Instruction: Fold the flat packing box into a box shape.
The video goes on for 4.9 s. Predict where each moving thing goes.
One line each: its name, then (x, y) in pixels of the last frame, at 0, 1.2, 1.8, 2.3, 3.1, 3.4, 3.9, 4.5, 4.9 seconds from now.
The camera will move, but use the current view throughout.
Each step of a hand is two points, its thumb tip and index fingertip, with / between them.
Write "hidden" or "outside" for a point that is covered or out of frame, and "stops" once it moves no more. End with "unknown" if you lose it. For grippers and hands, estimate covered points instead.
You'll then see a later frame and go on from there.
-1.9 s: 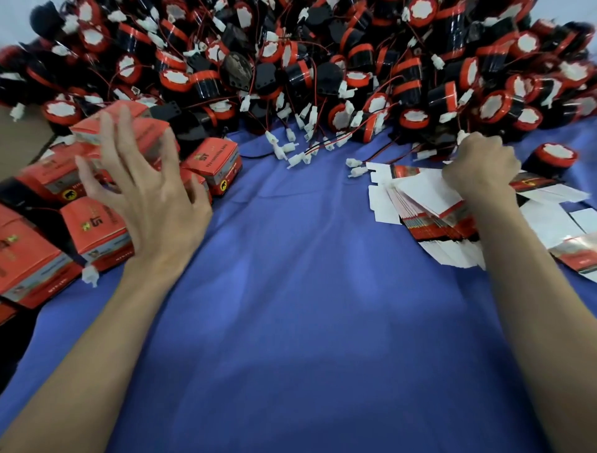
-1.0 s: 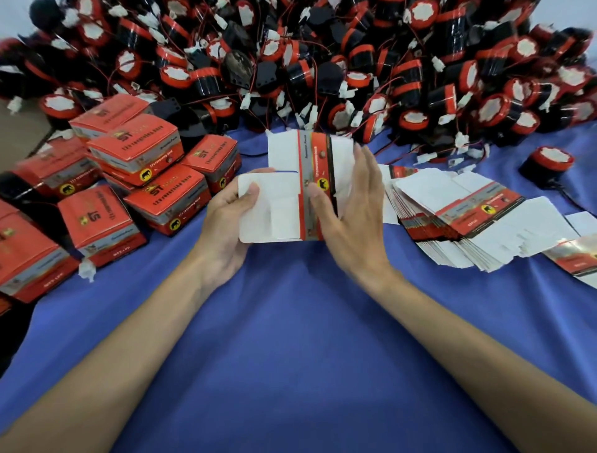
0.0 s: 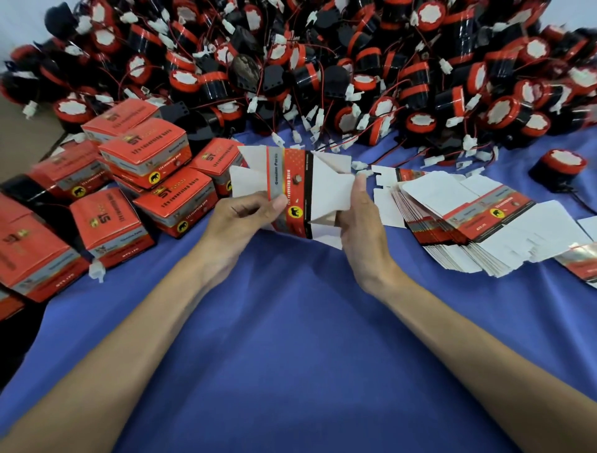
red and white packing box: (293, 191) (293, 212) (293, 212) (284, 219) (297, 219) (297, 219) (296, 207) (290, 210) (305, 228)
left hand: (287, 202)/(290, 221) (318, 238)/(289, 175) (269, 194)/(273, 190) (254, 193)/(269, 185) (260, 206)/(275, 192) (273, 197)/(272, 201) (272, 186)/(284, 162) (269, 186)/(253, 164) (287, 199)/(305, 194)
right hand: (349, 178)/(320, 164) (324, 223)/(305, 172) (305, 204)/(316, 192) (315, 194)/(321, 202) (317, 201)/(315, 195) (318, 203)/(338, 197) (341, 188)/(311, 174) (325, 186)/(330, 144) (303, 210)/(298, 185)

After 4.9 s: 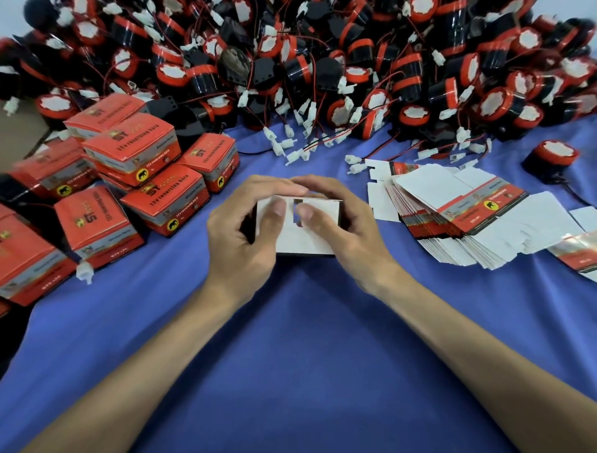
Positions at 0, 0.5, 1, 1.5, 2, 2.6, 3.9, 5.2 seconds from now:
red and white packing box: (298, 224) (288, 223) (292, 208) (293, 214) (275, 216) (289, 194) (298, 196) (287, 188)
black and red wired headlamp: (370, 121) (370, 121) (370, 121) (370, 121) (370, 121) (370, 121) (370, 121) (357, 117)
left hand: (278, 195)/(297, 189) (263, 204)/(286, 200) (292, 209)/(282, 168) (286, 219)/(290, 178) (265, 212)/(246, 187) (292, 213)/(266, 166) (282, 227)/(276, 169) (261, 196)/(250, 160)
right hand: (295, 206)/(289, 180) (303, 207)/(280, 178) (299, 196)/(295, 176) (300, 215)/(295, 185) (287, 208)/(279, 175) (298, 227)/(313, 190) (321, 230)/(300, 229) (350, 102)/(351, 101)

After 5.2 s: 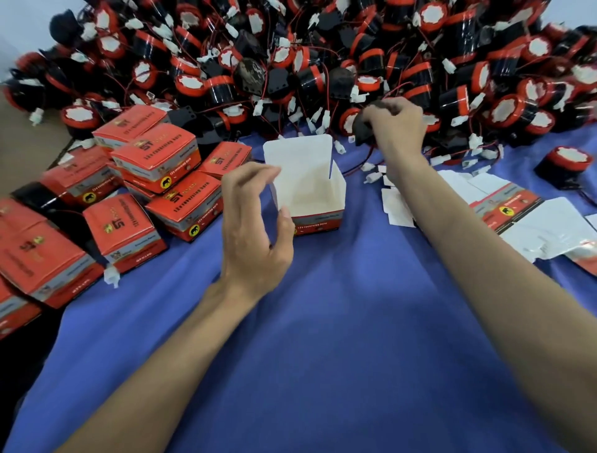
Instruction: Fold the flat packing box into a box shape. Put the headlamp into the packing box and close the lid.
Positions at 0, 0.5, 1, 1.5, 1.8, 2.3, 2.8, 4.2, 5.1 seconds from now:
red and white packing box: (308, 194) (300, 205) (294, 196) (301, 183) (306, 181) stops
black and red wired headlamp: (371, 125) (416, 169) (411, 174) (368, 215) (376, 209) (343, 232) (313, 209) (348, 211) (357, 230)
left hand: (283, 202)/(273, 168) (338, 226)/(330, 207) (338, 238)/(317, 162) (306, 217)/(327, 182) (342, 215)/(354, 203) (301, 179)/(329, 171) (284, 173)/(312, 158) (337, 234)/(314, 171) (359, 282)/(323, 183)
right hand: (365, 110)/(366, 109) (429, 156)/(433, 131) (395, 174)/(412, 149) (364, 207)/(356, 194) (363, 198)/(363, 184) (340, 273)/(339, 191) (317, 265)/(330, 183) (343, 202)/(367, 145) (326, 243)/(324, 194)

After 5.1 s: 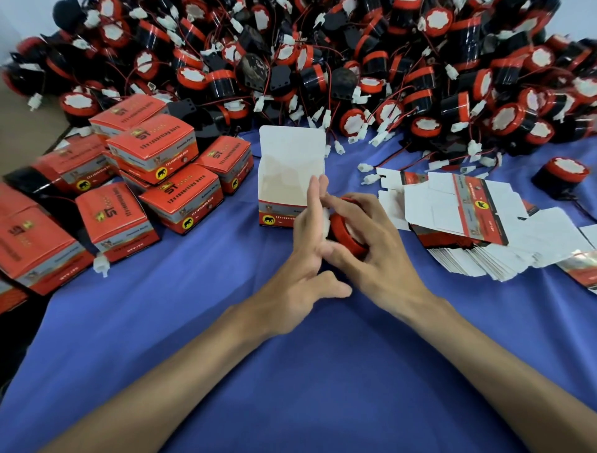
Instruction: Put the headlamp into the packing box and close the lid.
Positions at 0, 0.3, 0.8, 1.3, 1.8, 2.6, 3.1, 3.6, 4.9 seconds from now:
red and white packing box: (290, 185) (290, 185) (290, 185) (297, 197) (300, 199) (301, 192) (295, 184) (295, 186) (295, 196)
black and red wired headlamp: (350, 230) (350, 229) (351, 227) (296, 142) (291, 170) (305, 189) (291, 191) (289, 194) hidden
left hand: (350, 282)/(319, 181) (337, 245)/(322, 183) (339, 225)/(335, 194) (293, 173)/(277, 125) (295, 202)/(271, 180) (299, 207)/(280, 181) (303, 207)/(277, 183) (297, 205)/(273, 183) (290, 189)/(270, 155)
right hand: (318, 241)/(319, 192) (315, 233)/(317, 198) (313, 235)/(326, 192) (253, 159)/(256, 115) (271, 181)/(267, 143) (313, 191)/(313, 167) (301, 186)/(297, 181) (300, 192)/(281, 179) (307, 195)/(324, 155)

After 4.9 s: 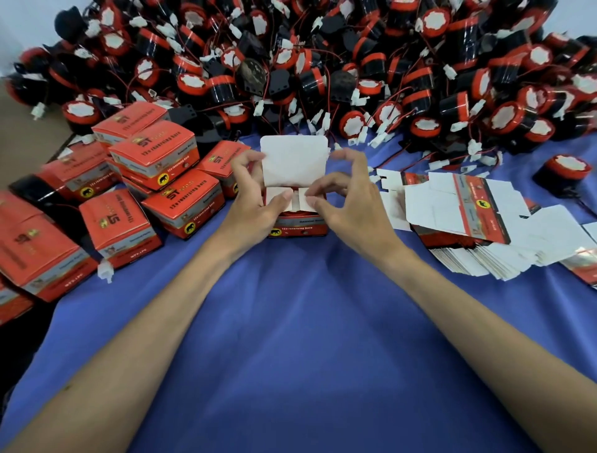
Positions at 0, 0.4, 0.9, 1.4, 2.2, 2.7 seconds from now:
red and white packing box: (296, 199) (296, 204) (297, 207) (297, 213) stops
left hand: (291, 192)/(271, 159) (304, 173)/(291, 173) (283, 183)/(292, 165) (287, 203)/(295, 182) (282, 198)/(290, 181) (288, 211)/(293, 190)
right hand: (308, 198)/(324, 157) (318, 160)/(308, 181) (310, 186)/(304, 170) (312, 204)/(306, 181) (313, 204)/(309, 186) (313, 219)/(308, 196)

